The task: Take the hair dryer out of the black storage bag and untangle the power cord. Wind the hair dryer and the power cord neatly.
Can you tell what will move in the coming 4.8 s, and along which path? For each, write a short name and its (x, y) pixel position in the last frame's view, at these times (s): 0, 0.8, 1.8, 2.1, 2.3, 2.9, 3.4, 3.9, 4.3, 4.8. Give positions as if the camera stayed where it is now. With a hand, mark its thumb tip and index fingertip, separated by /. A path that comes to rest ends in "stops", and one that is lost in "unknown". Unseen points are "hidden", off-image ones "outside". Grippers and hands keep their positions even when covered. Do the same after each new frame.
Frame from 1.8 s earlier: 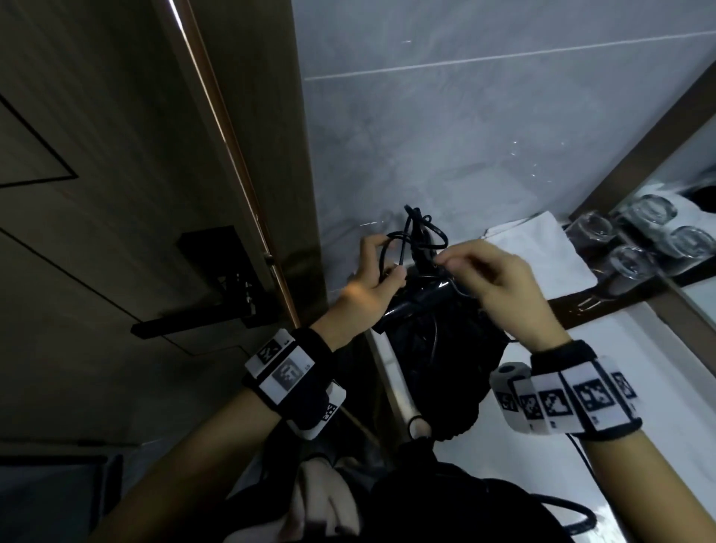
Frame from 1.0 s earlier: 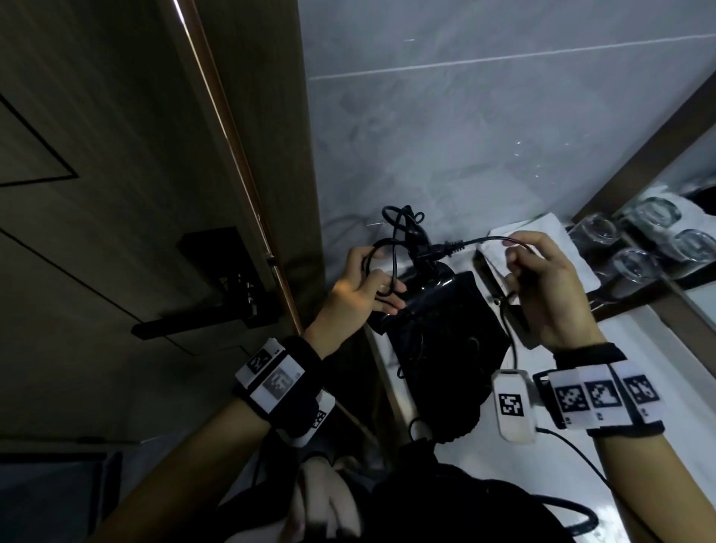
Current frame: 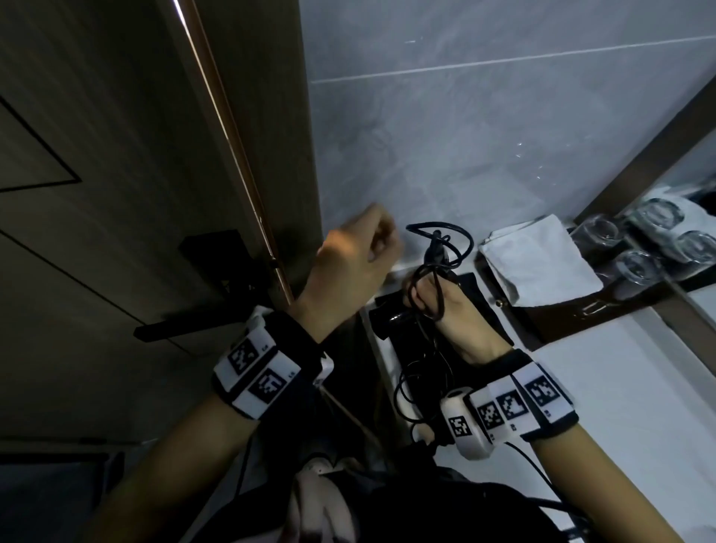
black power cord: (436, 257) (419, 246) (409, 248) (441, 237) (457, 236) (437, 268) (453, 243) (489, 249) (451, 304) (483, 363)
left hand: (395, 238)/(393, 237) (387, 252)/(383, 238) (396, 215)/(414, 224) (424, 221)/(442, 225) (450, 246)/(453, 254) (412, 244)/(445, 233) (409, 224)/(411, 218) (375, 238)/(401, 209) (479, 383)/(475, 335) (424, 344)/(439, 359)
right hand: (413, 279)/(402, 293) (485, 242)/(475, 270) (461, 292)/(443, 295) (464, 274)/(450, 277) (488, 201)/(449, 248) (466, 237)/(447, 254) (426, 334)/(435, 326) (520, 270)/(509, 280) (466, 301)/(450, 304) (459, 370)/(463, 366)

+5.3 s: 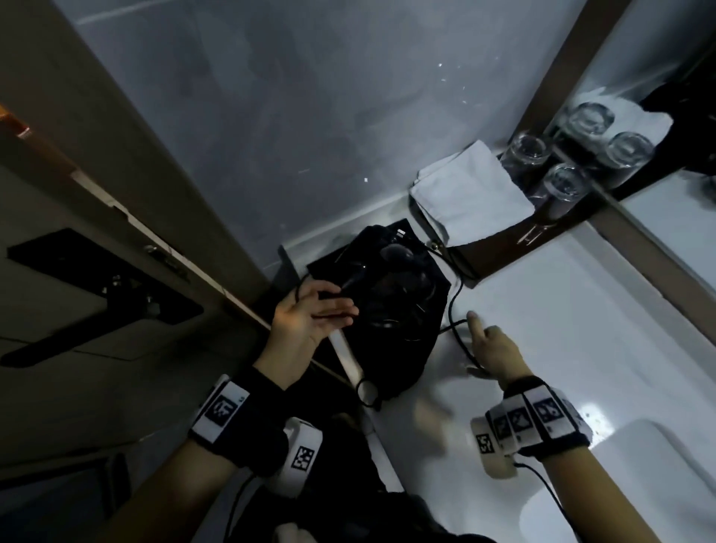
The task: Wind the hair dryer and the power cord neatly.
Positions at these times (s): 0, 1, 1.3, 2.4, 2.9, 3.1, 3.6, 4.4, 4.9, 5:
black power cord: (436, 308) (415, 311) (434, 315) (406, 332) (383, 336) (374, 346) (348, 325) (306, 302) (375, 422) (380, 446)
left hand: (318, 294)/(337, 294) (407, 337)/(416, 293) (396, 382)/(402, 374) (366, 346)/(366, 366) (374, 383)/(377, 376) (364, 375)/(361, 385) (325, 309)/(327, 340) (287, 336)/(289, 337) (321, 379)/(336, 383) (328, 410)/(333, 414)
right hand: (466, 314)/(472, 341) (418, 292)/(402, 290) (444, 262)/(438, 257) (418, 280)/(406, 307) (390, 294)/(372, 306) (433, 254)/(416, 258) (453, 258)/(364, 293) (421, 232)/(409, 213) (405, 318)/(398, 327) (414, 310)/(407, 319)

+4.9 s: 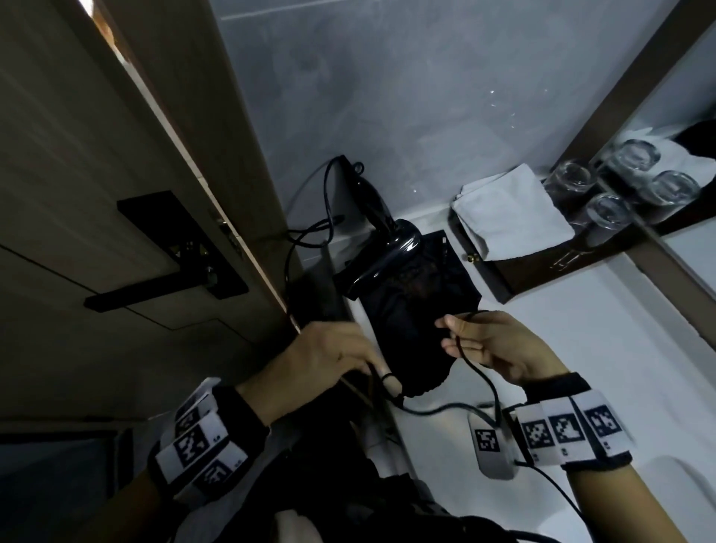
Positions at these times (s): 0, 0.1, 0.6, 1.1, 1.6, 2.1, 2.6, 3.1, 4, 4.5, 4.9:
black power cord: (409, 408) (412, 432) (393, 385) (381, 365) (383, 375) (375, 329) (335, 312) (355, 329) (342, 324) (342, 279) (325, 284)
left hand: (364, 359)/(378, 364) (366, 390)/(370, 395) (314, 392)/(327, 375) (343, 323)/(352, 340) (353, 352)/(357, 359) (317, 342)/(322, 342) (295, 319)/(303, 321) (336, 342)/(344, 345) (337, 291)/(331, 297) (326, 257)/(317, 246) (321, 280)/(326, 261)
right hand: (445, 316)/(437, 324) (455, 309)/(447, 317) (502, 308)/(482, 301) (469, 357)/(470, 379) (447, 309)/(451, 309) (474, 260)/(490, 235) (441, 252)/(425, 258) (458, 311)/(466, 324) (407, 336)/(403, 346) (392, 329)/(386, 331) (408, 280)/(402, 295)

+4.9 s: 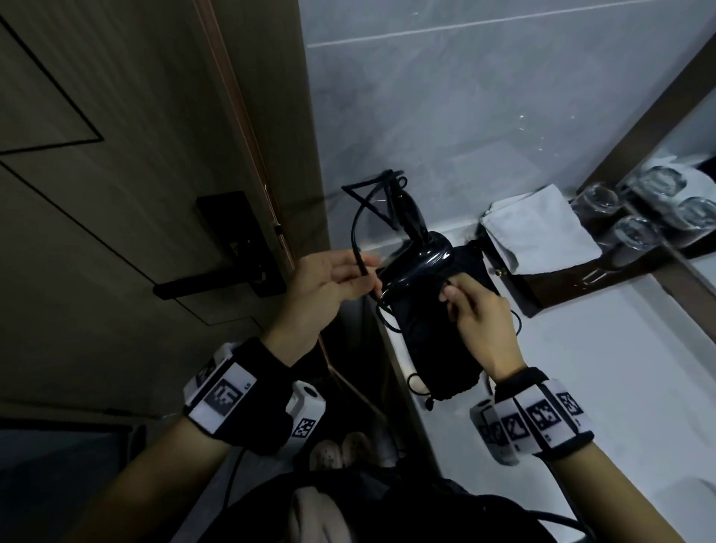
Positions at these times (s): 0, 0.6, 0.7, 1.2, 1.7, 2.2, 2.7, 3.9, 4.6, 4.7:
black power cord: (374, 284) (373, 269) (377, 269) (374, 280) (366, 282) (367, 291) (367, 284) (373, 268) (396, 264) (405, 254)
left hand: (374, 279)/(379, 262) (359, 237)/(355, 228) (359, 236)/(355, 227) (346, 258)/(347, 248) (355, 241)/(354, 230) (332, 236)/(335, 222) (346, 247)/(346, 221) (348, 250)/(348, 238) (413, 300)/(418, 295) (394, 284)/(401, 273)
right hand: (449, 286)/(443, 299) (389, 352)/(386, 358) (385, 368)/(399, 379) (520, 243)/(501, 257) (453, 324)/(428, 325) (470, 311)/(468, 314) (446, 287)/(453, 302) (519, 262)/(508, 275) (403, 262)/(403, 273) (413, 265)/(410, 277)

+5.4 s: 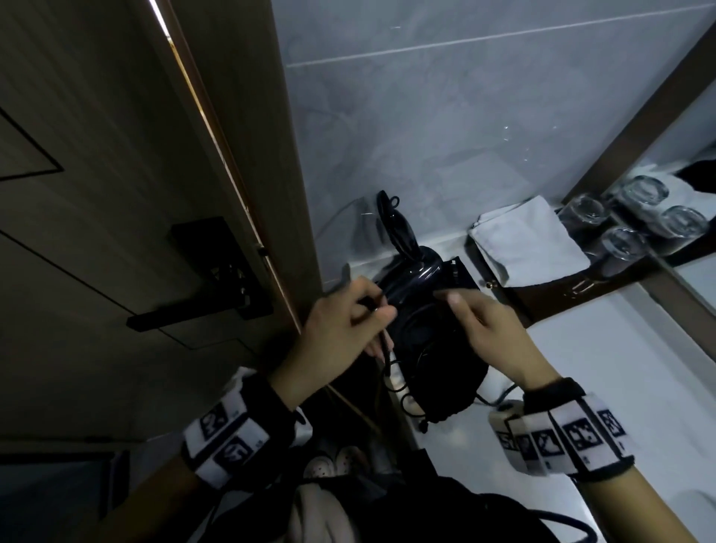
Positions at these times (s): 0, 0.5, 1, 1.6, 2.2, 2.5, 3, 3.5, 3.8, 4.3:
black hair dryer: (413, 264) (413, 264) (416, 258) (398, 261) (347, 300) (338, 301) (351, 285) (320, 269) (324, 273) (326, 279)
black power cord: (403, 308) (451, 265) (457, 267) (454, 252) (375, 251) (357, 270) (338, 238) (363, 245) (361, 243) (338, 212)
left hand: (388, 306)/(384, 309) (402, 295)/(410, 317) (412, 242)/(405, 232) (392, 247)/(384, 223) (327, 245)/(346, 226) (333, 251)/(361, 232) (359, 349)/(336, 277) (279, 266)/(289, 251) (281, 285)/(319, 290) (304, 318)/(332, 337)
right hand: (447, 298)/(431, 300) (444, 265)/(434, 287) (465, 282)/(455, 294) (485, 272)/(462, 267) (366, 307)/(360, 282) (334, 334)/(330, 311) (338, 288)/(363, 296) (376, 269)/(346, 255) (369, 269)/(344, 279) (340, 254)/(351, 244)

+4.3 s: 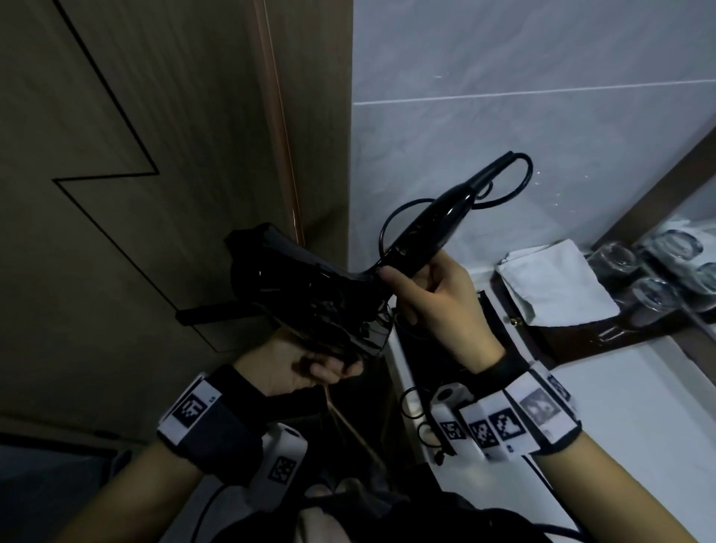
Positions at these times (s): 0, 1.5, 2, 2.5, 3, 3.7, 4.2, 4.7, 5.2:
black hair dryer: (367, 293) (378, 324) (386, 330) (384, 334) (370, 336) (357, 330) (355, 330) (352, 356) (362, 342)
black power cord: (386, 233) (472, 253) (417, 252) (401, 265) (389, 289) (421, 311) (412, 318) (423, 283) (402, 309)
left hand: (339, 329)/(365, 350) (331, 297)/(347, 309) (410, 335)/(402, 286) (402, 320)/(403, 281) (391, 310)/(374, 273) (392, 290)/(379, 279) (396, 317)/(385, 296) (389, 374)/(386, 337) (387, 312)/(367, 294)
right hand: (384, 271)/(394, 263) (387, 332)/(398, 314) (380, 327)/(390, 296) (385, 336)/(387, 309) (372, 342)/(364, 299) (436, 331)/(437, 339) (417, 340)/(408, 345) (413, 286)/(428, 281) (417, 323)/(406, 309)

